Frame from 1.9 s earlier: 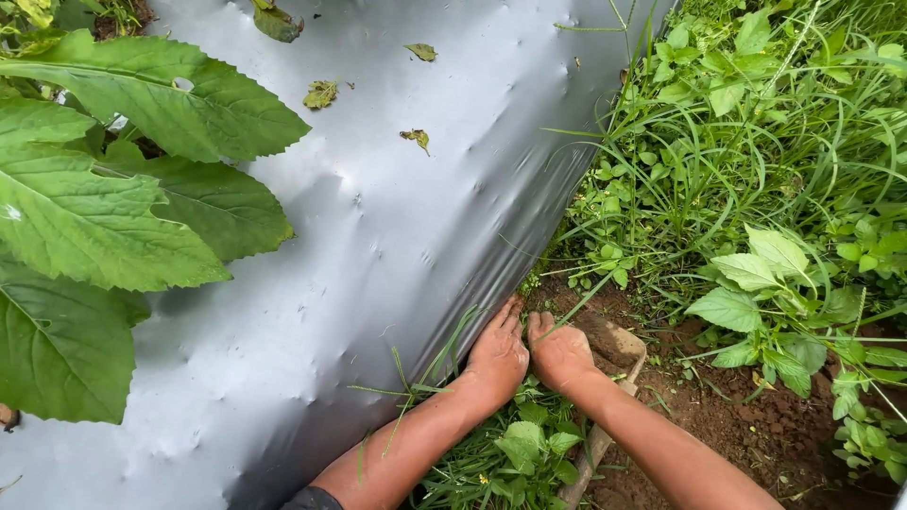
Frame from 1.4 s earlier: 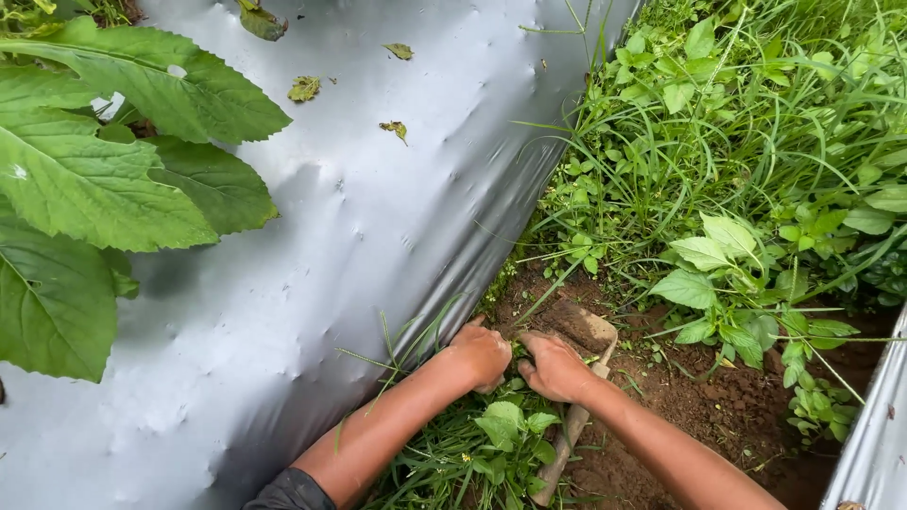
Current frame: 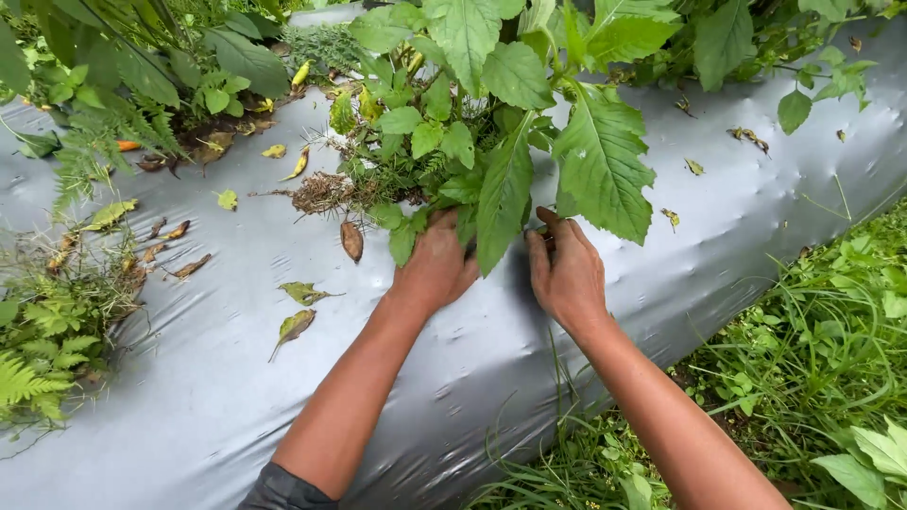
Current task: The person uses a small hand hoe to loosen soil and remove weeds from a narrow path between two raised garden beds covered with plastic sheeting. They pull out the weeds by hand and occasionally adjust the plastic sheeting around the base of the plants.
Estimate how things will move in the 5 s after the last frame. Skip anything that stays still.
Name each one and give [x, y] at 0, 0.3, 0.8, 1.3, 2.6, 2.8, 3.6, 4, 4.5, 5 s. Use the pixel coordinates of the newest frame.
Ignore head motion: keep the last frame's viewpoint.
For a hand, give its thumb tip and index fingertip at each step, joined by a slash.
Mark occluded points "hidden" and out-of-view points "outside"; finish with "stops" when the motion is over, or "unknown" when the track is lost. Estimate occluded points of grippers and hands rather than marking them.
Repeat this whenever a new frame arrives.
weed clump with large serrated leaves: [517, 127] [533, 113] [557, 121] [532, 178] [494, 98] [515, 105] [436, 134] [595, 152] [556, 145] [534, 164]
left hand: [477, 252]/[462, 215] [485, 234]/[474, 209] [462, 229]/[455, 189] [435, 247]/[432, 225] [419, 213]/[420, 197] [404, 217]/[407, 200] [424, 216]/[431, 195] [442, 222]/[444, 183] [447, 232]/[439, 191] [441, 247]/[437, 204]
right hand: [535, 236]/[540, 215] [501, 170]/[503, 172] [560, 165]/[543, 191] [513, 167]/[497, 184] [405, 172]/[428, 168] [395, 164]/[417, 162] [452, 233]/[465, 232] [458, 240]/[470, 242] [467, 243]/[476, 247] [478, 238]/[483, 245]

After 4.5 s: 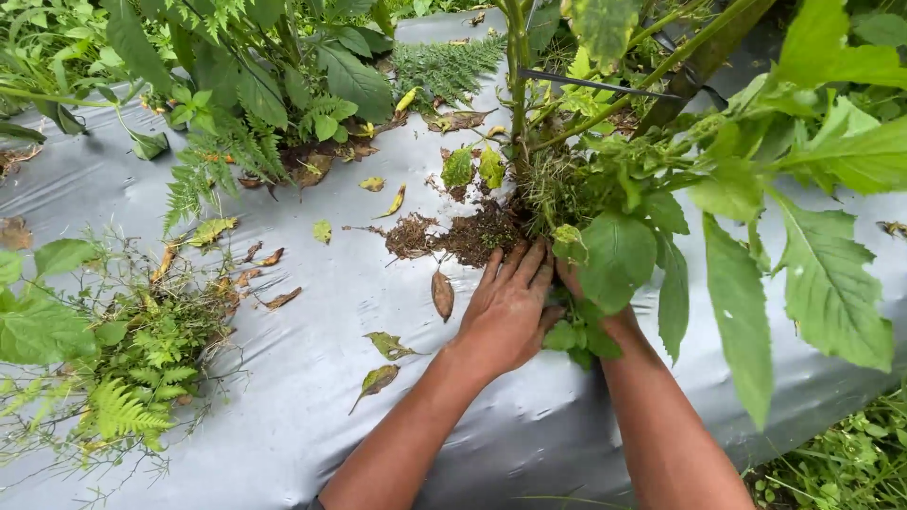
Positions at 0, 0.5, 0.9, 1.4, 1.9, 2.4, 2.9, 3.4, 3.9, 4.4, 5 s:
weed clump with large serrated leaves: [680, 220] [648, 235] [646, 207] [699, 218] [805, 377] [764, 486] outside outside outside outside [708, 507]
left hand: [558, 314]/[552, 264] [546, 325]/[545, 274] [551, 327]/[536, 296] [590, 342]/[591, 277] outside/[706, 456] outside outside outside outside outside outside
right hand: [554, 299]/[560, 301] [567, 296]/[570, 302] [548, 215]/[549, 226] [600, 246]/[599, 252] [712, 430]/[682, 411] outside outside outside outside outside outside

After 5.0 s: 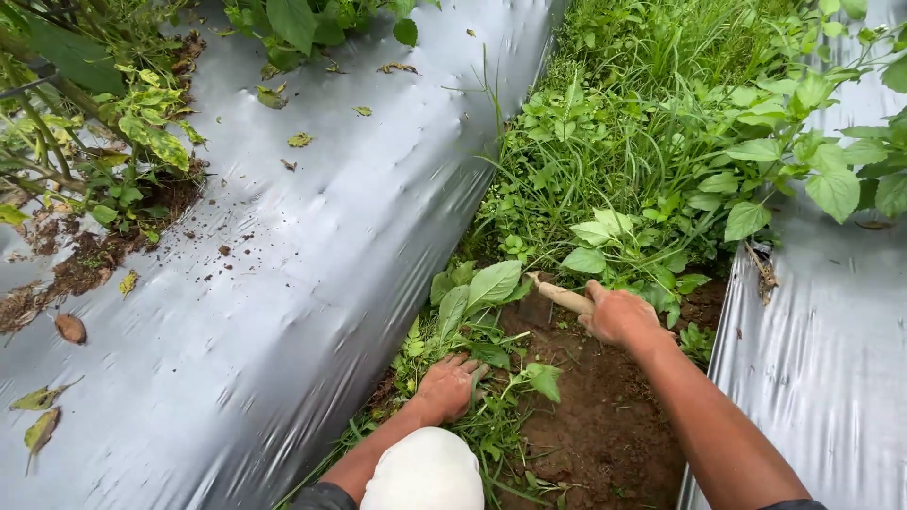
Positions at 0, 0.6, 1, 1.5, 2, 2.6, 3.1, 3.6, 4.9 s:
small hand hoe with wooden handle: [561, 297] [647, 350] [653, 353] [703, 410] [692, 402] [692, 402] hidden hidden hidden
left hand: [486, 391]/[488, 366] [504, 382]/[504, 374] [581, 350]/[571, 332] [720, 407]/[710, 390] [854, 427]/[844, 436] [856, 485]/[869, 484] outside outside outside
right hand: [583, 321]/[587, 295] [664, 397]/[677, 385] [666, 397]/[680, 386] [687, 417]/[696, 393] [746, 401]/[748, 409] [903, 491]/[895, 479] outside outside outside

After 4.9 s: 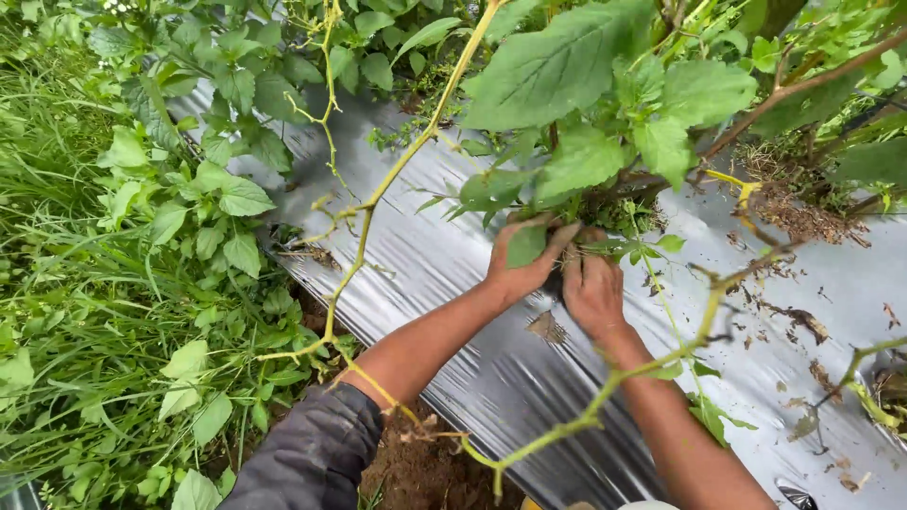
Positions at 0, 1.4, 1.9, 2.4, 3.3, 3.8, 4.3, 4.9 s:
tall leafy weed with yellow flowers: [595, 127] [600, 124] [596, 124] [595, 139] [593, 131] [594, 148] [586, 147] [590, 140]
left hand: [573, 232]/[569, 229] [526, 210]/[535, 197] [564, 241]/[561, 217] [584, 239]/[571, 229] [573, 223]/[558, 224] [589, 219]/[573, 234] [581, 223]/[566, 243] [573, 232]/[561, 248]
right hand: [573, 249]/[570, 268] [575, 222]/[577, 227] [572, 227]/[570, 239] [569, 242]/[571, 245] [622, 245]/[622, 241] [613, 216]/[613, 212] [629, 204]/[624, 230] [643, 210]/[625, 244]

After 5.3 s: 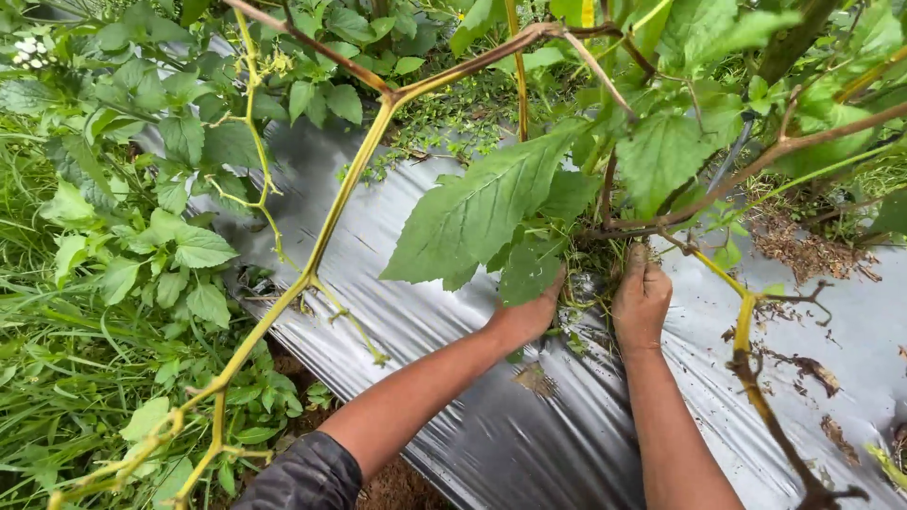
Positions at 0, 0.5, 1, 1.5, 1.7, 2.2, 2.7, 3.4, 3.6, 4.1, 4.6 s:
tall leafy weed with yellow flowers: [581, 177] [586, 175] [582, 173] [591, 174] [593, 185] [578, 188] [588, 207] [521, 216] [493, 229] [349, 298] [111, 386]
left hand: [560, 278]/[553, 288] [553, 292]/[545, 303] [569, 298]/[551, 300] [557, 295]/[556, 290] [601, 287]/[573, 282] [580, 299]/[550, 279] [558, 324]/[547, 314] [449, 357]/[457, 352] [413, 388]/[426, 384] [257, 458]/[251, 422] outside
right hand: [638, 252]/[615, 279] [632, 253]/[612, 265] [641, 263]/[623, 290] [602, 271]/[611, 273] [599, 291]/[594, 300] [570, 343]/[575, 360] [576, 315]/[569, 301] [455, 332]/[479, 345] [430, 364]/[447, 363] [260, 425]/[288, 423] outside

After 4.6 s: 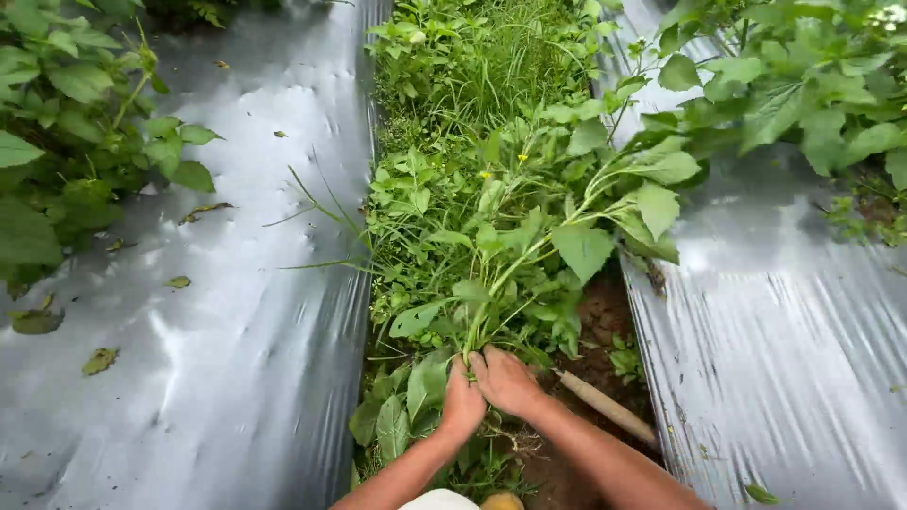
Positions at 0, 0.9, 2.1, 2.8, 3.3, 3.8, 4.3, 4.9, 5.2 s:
tall leafy weed with yellow flowers: [539, 248] [532, 267] [540, 240] stops
small tuft of thin weeds: hidden hidden outside outside outside outside [871, 458] [617, 345] [536, 332]
left hand: [478, 379]/[473, 360] [507, 384]/[487, 369] outside outside outside outside outside/[890, 498] [611, 394]/[616, 380] [522, 377]/[529, 360]
right hand: [471, 358]/[483, 377] [576, 358]/[575, 356] outside outside outside outside [859, 503]/[836, 486] [631, 369]/[632, 369] [545, 350]/[549, 355]

